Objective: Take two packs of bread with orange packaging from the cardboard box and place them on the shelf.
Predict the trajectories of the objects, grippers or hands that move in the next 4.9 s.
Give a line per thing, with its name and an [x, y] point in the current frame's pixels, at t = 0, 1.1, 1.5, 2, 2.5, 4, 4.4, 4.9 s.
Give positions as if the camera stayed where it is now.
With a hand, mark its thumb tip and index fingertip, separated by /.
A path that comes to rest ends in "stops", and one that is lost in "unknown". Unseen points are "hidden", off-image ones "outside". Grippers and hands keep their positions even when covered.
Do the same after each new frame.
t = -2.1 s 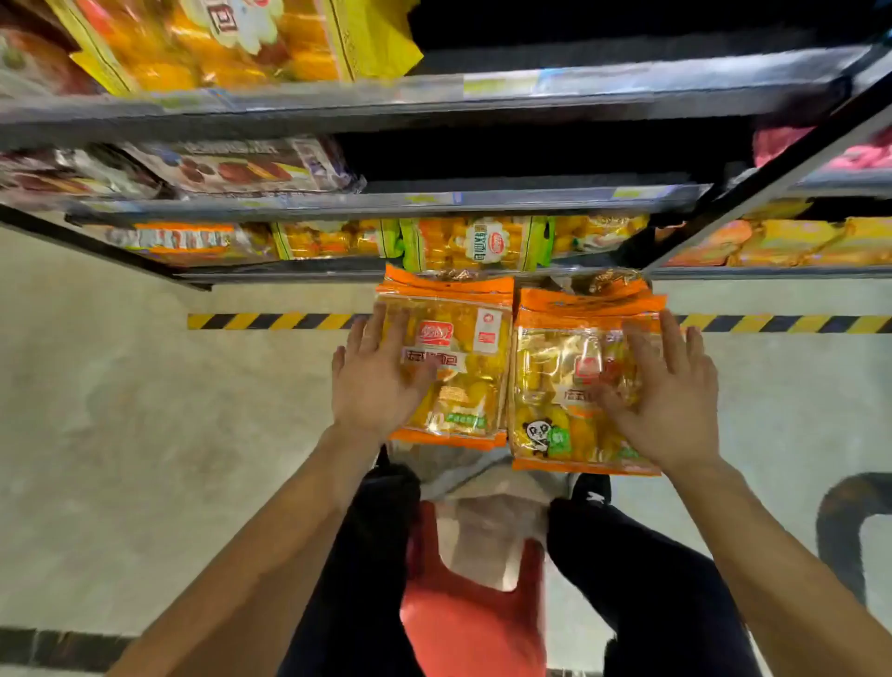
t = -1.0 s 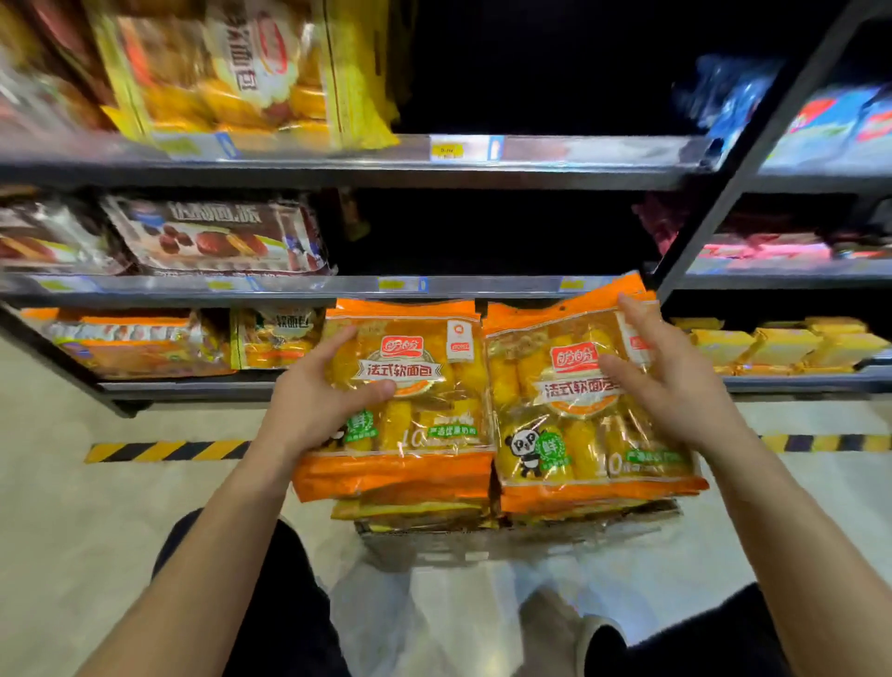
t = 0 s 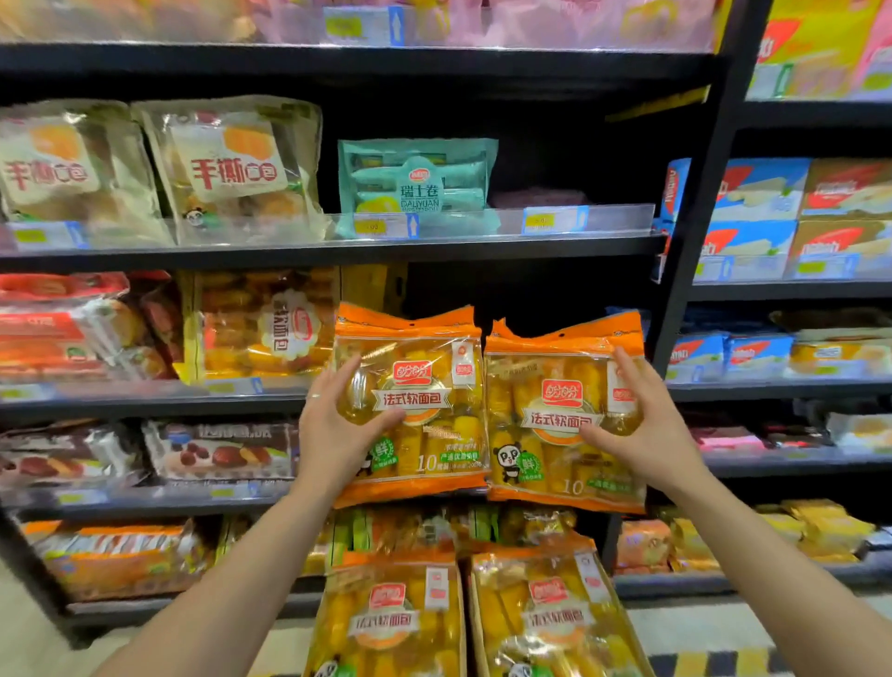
orange bread pack: [410, 405] [443, 286] [444, 283] [441, 293] [441, 293] [441, 293] [441, 293] hidden
orange bread pack: [564, 413] [523, 287] [524, 284] [522, 292] [522, 292] [522, 292] [522, 292] hidden
orange bread pack: [389, 623] [389, 623] [389, 623] [389, 623] [389, 623] [407, 584] [421, 414] [438, 319]
orange bread pack: [552, 618] [552, 618] [552, 618] [552, 618] [552, 618] [564, 574] [574, 418] [562, 323]
left hand: [405, 401]/[360, 345] [433, 316]/[415, 268] [448, 315]/[433, 277] [467, 339]/[447, 305] [486, 497]/[462, 442] [387, 608]/[346, 539] [410, 425]/[367, 375] [426, 314]/[387, 297]
right hand: [577, 423]/[616, 340] [526, 314]/[538, 267] [524, 313]/[542, 274] [501, 346]/[523, 309] [498, 502]/[519, 441] [595, 603]/[612, 541] [594, 438]/[624, 391] [571, 316]/[598, 291]

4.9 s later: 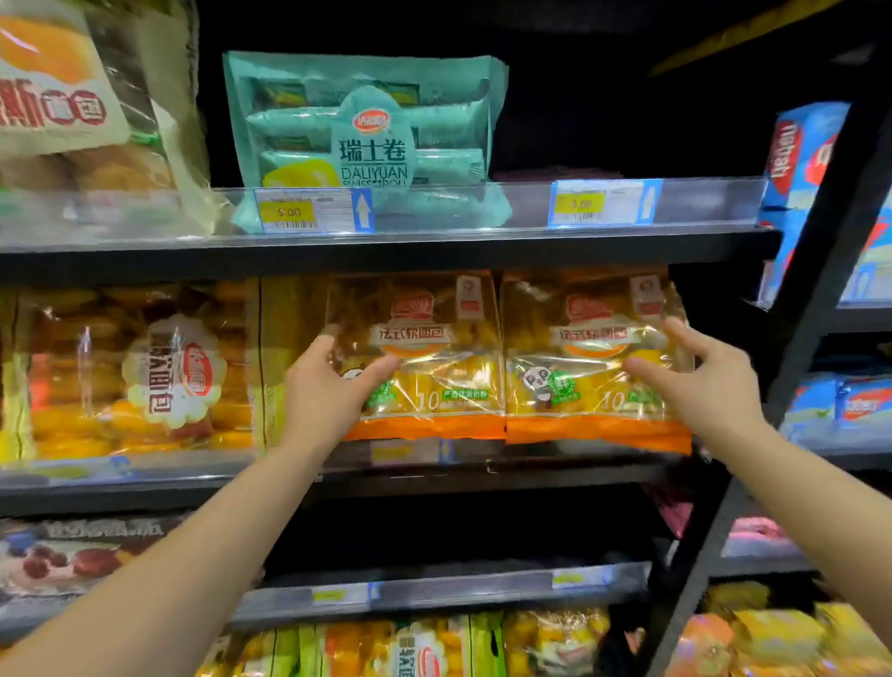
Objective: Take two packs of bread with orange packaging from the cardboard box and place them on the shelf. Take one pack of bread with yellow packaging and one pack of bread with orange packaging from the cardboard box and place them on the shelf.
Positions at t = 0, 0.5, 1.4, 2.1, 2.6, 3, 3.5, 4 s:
orange bread pack: [415, 355] [422, 323] [418, 323] [418, 323] [418, 323] [418, 323] [418, 323] hidden
orange bread pack: [592, 357] [551, 318] stops
yellow tied bread bag: outside outside outside outside outside outside outside [375, 438]
orange bread pack: outside outside outside outside outside outside outside [612, 456]
left hand: [392, 354]/[333, 326] [417, 366]/[380, 298] [450, 393]/[419, 338] outside outside outside outside [364, 502]/[309, 405]
right hand: [622, 359]/[661, 317] [558, 374]/[581, 358] [532, 396]/[557, 330] outside/[559, 669] outside outside outside [652, 544]/[712, 427]

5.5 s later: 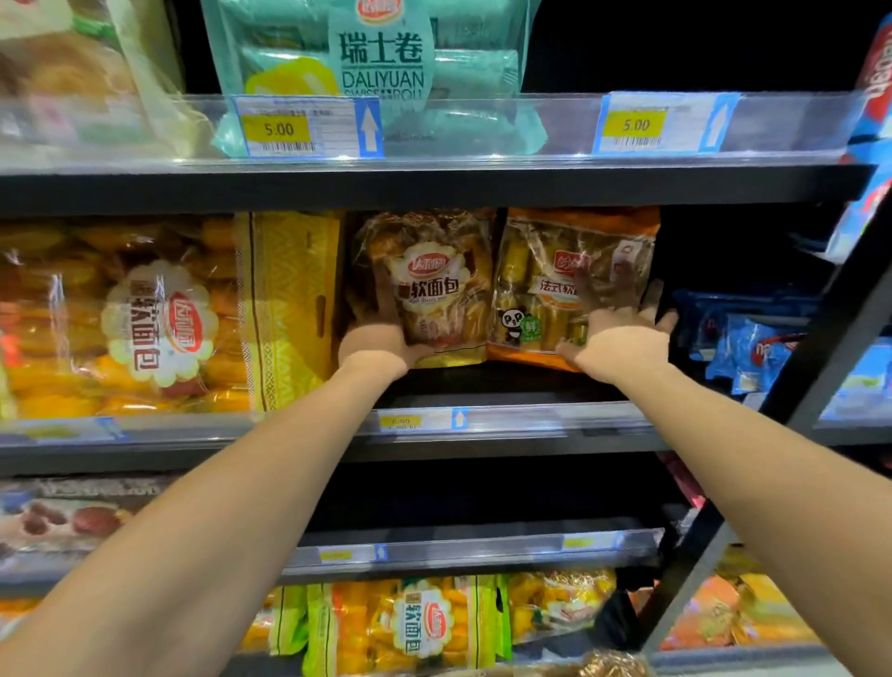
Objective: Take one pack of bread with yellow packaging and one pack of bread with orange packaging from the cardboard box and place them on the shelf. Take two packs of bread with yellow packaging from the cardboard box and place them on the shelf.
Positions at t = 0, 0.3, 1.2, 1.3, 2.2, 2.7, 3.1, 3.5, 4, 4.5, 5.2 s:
yellow tied bread bag: outside outside outside outside outside outside outside outside [415, 453] [421, 302] [416, 304]
yellow tied bread bag: outside outside outside outside outside outside outside outside [674, 444] [604, 305] [580, 305]
left hand: [432, 346]/[384, 301] [439, 371]/[397, 309] outside outside outside outside outside outside/[339, 655] [405, 497]/[355, 348] [418, 314]/[353, 266] [438, 364]/[444, 281]
right hand: [559, 345]/[586, 285] [555, 387]/[577, 316] outside outside outside outside outside outside [704, 514]/[742, 402] [624, 317]/[665, 277] [536, 359]/[544, 280]

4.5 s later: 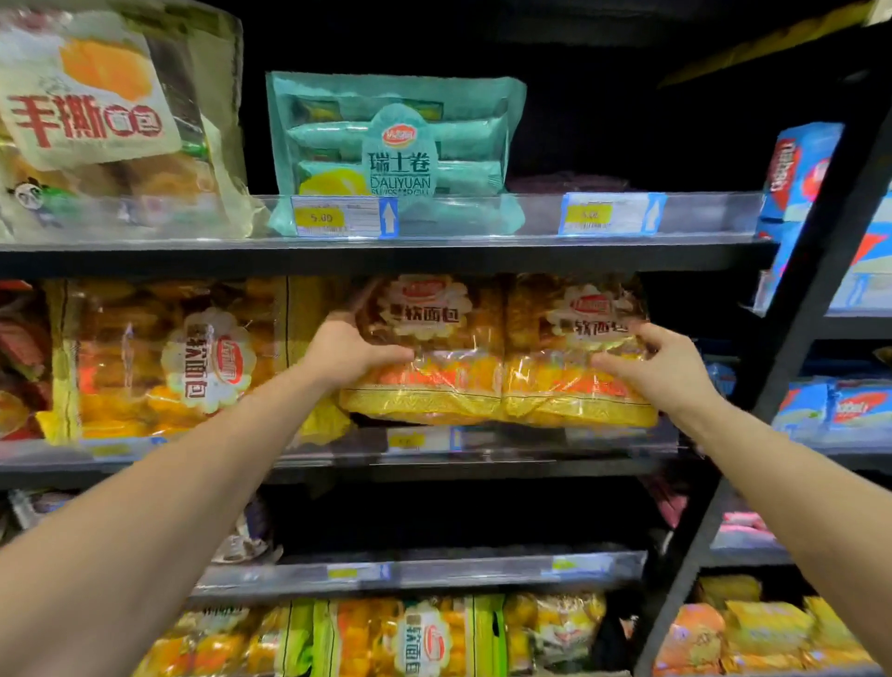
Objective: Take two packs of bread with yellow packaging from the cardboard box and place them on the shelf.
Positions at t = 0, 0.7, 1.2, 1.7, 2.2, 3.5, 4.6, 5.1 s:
yellow tied bread bag: [578, 346] [560, 345] [554, 343] [559, 349] [559, 349] [559, 349] [559, 349] hidden
yellow tied bread bag: outside outside outside outside outside outside [389, 504] [417, 371]
yellow tied bread bag: outside outside outside outside outside outside [615, 487] [580, 368]
left hand: [423, 354]/[369, 312] [439, 395]/[445, 324] [440, 395]/[446, 330] [458, 623]/[432, 522] outside outside [387, 511]/[346, 388] [401, 383]/[356, 320]
right hand: [592, 358]/[629, 324] [523, 392]/[530, 324] [525, 392]/[528, 339] [524, 602]/[535, 503] outside outside [624, 519]/[677, 426] [593, 381]/[635, 317]

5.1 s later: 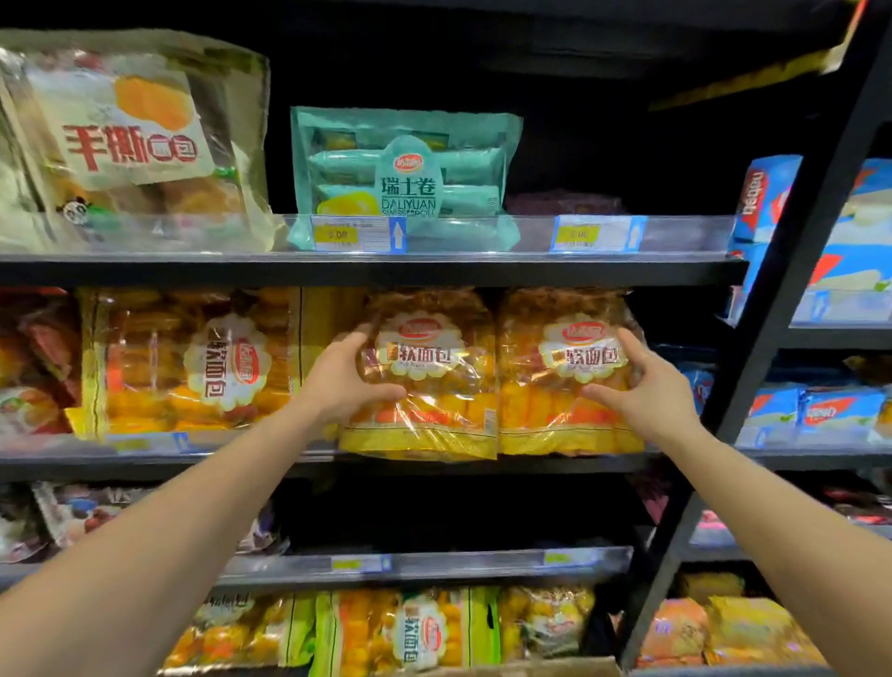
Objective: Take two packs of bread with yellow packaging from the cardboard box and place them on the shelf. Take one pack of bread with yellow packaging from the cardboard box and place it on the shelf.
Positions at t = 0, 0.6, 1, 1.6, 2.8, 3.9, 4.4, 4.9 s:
yellow tied bread bag: [422, 374] [429, 360] [428, 367] [426, 354] [428, 344] stops
yellow tied bread bag: [569, 373] [562, 357] [567, 369] [561, 354] stops
flat yellow bread pack: outside outside outside outside outside outside outside [441, 672]
left hand: [405, 385]/[364, 326] [419, 368]/[379, 326] [456, 429]/[451, 354] [464, 391]/[450, 336] outside outside outside/[352, 625] [415, 613]/[360, 518]
right hand: [582, 385]/[621, 327] [566, 363]/[600, 346] [536, 420]/[557, 350] [502, 393]/[521, 324] outside outside outside/[570, 653] [511, 623]/[536, 544]

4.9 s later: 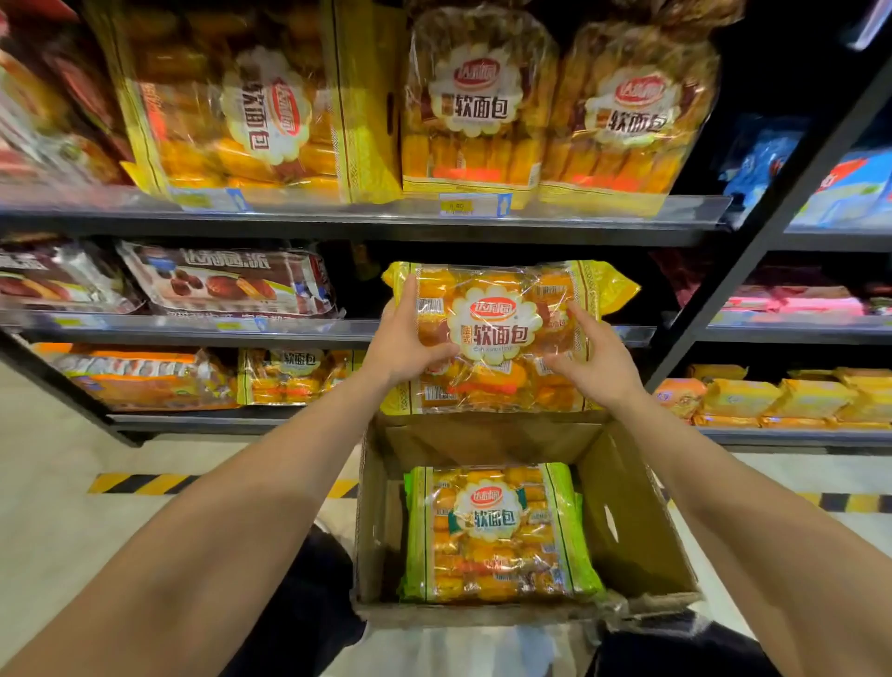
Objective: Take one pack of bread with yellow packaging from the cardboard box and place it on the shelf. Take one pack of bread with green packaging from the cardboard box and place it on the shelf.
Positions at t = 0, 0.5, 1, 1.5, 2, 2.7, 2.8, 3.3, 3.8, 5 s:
flat yellow bread pack: [498, 336] [493, 282] [485, 271] [485, 255] [484, 235] [488, 245] stops
green bread pack: [495, 533] [495, 533] [495, 533] [495, 533] [495, 533] [495, 533] [495, 533] [495, 533] [495, 533] [494, 464]
left hand: [462, 344]/[412, 273] [461, 286]/[425, 267] [444, 287]/[426, 289] [456, 282]/[426, 212] [459, 259]/[431, 199] [457, 276]/[442, 219] [459, 284]/[441, 229] [490, 400]/[469, 343] [462, 534]/[440, 473] [465, 512]/[427, 430]
right hand: [544, 354]/[573, 299] [531, 294]/[558, 261] [516, 296]/[546, 268] [511, 291]/[542, 231] [511, 267]/[543, 213] [504, 289]/[525, 238] [500, 299]/[521, 258] [515, 407]/[534, 356] [533, 541]/[545, 472] [535, 506]/[560, 439]

